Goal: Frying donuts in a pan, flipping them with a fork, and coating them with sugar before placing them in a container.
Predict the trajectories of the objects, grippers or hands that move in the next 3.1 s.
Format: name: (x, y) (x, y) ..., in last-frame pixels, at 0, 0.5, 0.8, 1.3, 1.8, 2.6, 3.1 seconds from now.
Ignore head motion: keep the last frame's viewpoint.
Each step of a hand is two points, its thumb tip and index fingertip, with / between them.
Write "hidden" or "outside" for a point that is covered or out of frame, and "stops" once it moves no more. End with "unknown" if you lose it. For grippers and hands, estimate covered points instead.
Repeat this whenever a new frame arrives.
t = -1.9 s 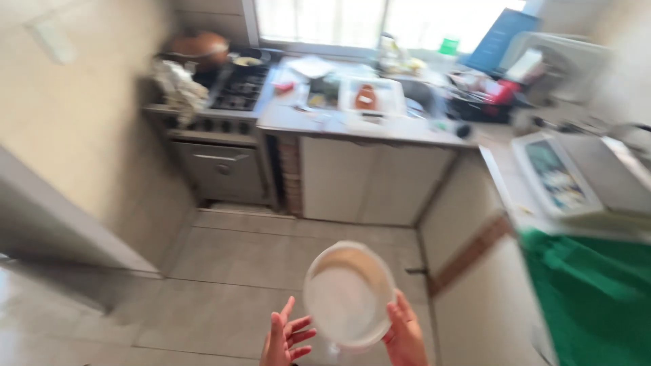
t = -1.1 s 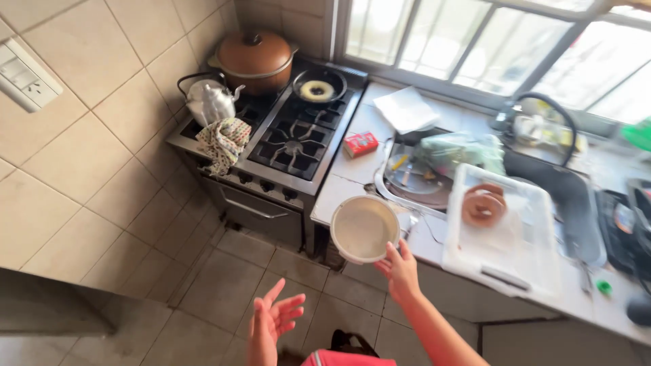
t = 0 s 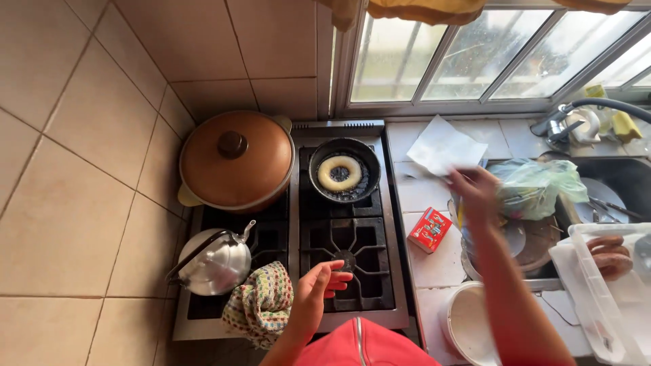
black-handled fork: (432, 178) (351, 166) (358, 166) (382, 157) (383, 140) (380, 174) (494, 234)
left hand: (324, 264)/(342, 263) (302, 252)/(323, 253) (306, 249)/(327, 252) (312, 252)/(332, 256) (315, 252)/(334, 256) (315, 257)/(334, 260) (313, 276)/(336, 281)
right hand: (452, 172)/(453, 172) (361, 155)/(363, 158) (375, 159)/(375, 164) (392, 148)/(393, 151) (385, 135)/(391, 136) (388, 168)/(393, 166) (521, 253)/(528, 249)

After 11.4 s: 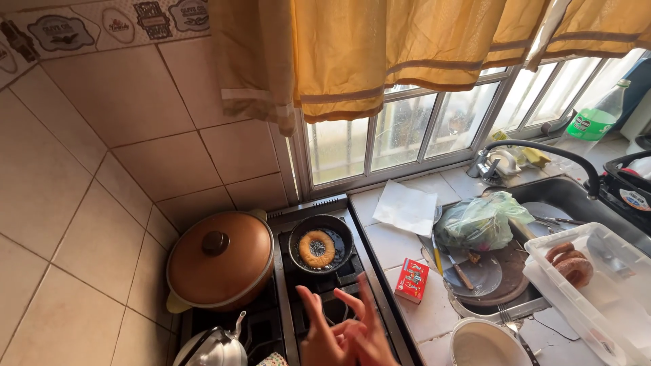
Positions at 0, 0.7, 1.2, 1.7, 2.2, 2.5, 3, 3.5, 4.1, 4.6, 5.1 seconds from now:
left hand: (350, 315)/(292, 289) (311, 307)/(316, 331) (338, 319)/(335, 346) (358, 330)/(341, 303) (374, 343)/(370, 340) (380, 344)/(376, 344) stops
right hand: (346, 322)/(355, 286) (387, 288)/(389, 313) (379, 307)/(385, 332) (357, 331)/(343, 306) (335, 357)/(329, 348) (342, 357)/(334, 350) stops

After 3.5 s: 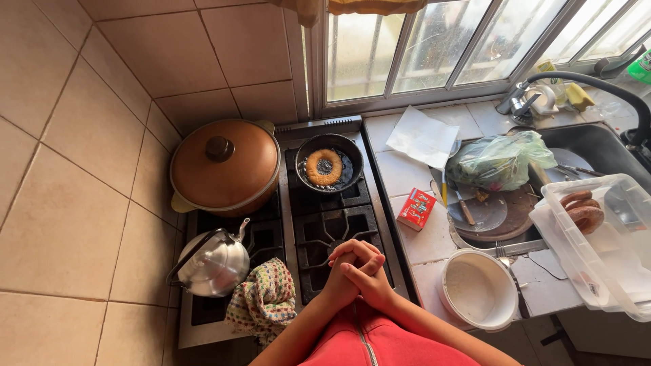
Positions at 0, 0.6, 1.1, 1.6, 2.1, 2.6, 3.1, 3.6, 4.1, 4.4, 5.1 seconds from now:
black-handled fork: (513, 280) (513, 280) (513, 280) (513, 280) (513, 280) (513, 280) (513, 280) (513, 280) (511, 282) (511, 284) (358, 158)
left hand: (380, 258)/(380, 257) (382, 257)/(381, 259) (381, 258)/(380, 258) (380, 258)/(379, 257) (381, 259)/(379, 258) (382, 260)/(380, 260) (383, 262)/(379, 259) (383, 263)/(381, 261) (356, 248)/(363, 251) (353, 245)/(358, 238) (358, 235)/(362, 235)
right hand: (343, 265)/(336, 257) (345, 266)/(337, 258) (344, 266)/(336, 258) (344, 266)/(336, 257) (343, 267)/(336, 258) (343, 269)/(336, 259) (345, 270)/(337, 260) (347, 272)/(338, 261) (502, 229)/(502, 219) (517, 306)/(526, 303) (382, 154)/(381, 156)

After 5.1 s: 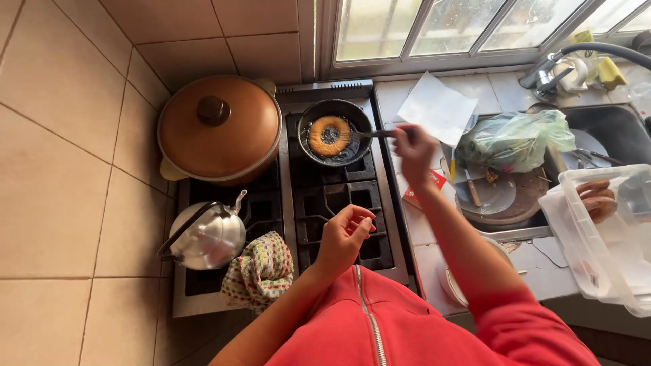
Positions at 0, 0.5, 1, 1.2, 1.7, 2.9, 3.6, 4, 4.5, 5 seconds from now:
black-handled fork: (374, 134) (352, 134) (365, 139) (371, 142) (357, 139) (373, 145) (380, 156) (388, 164) (498, 191) (515, 273)
ring donut: (330, 135) (324, 142) (328, 140) (336, 143) (332, 149) (340, 141) stops
left hand: (368, 220)/(372, 219) (353, 213)/(356, 214) (356, 216)/(360, 217) (358, 217)/(362, 217) (358, 217)/(363, 217) (361, 227)/(363, 228) (368, 240)/(370, 240) (373, 241)/(374, 240) (380, 243)/(383, 243) (406, 253)/(407, 254)
right hand: (399, 130)/(398, 132) (365, 127)/(363, 131) (389, 136)/(384, 136) (399, 138)/(394, 139) (375, 130)/(374, 132) (372, 146)/(373, 141) (381, 159)/(382, 152) (394, 166)/(395, 161) (511, 217)/(505, 210) (526, 293)/(521, 288)

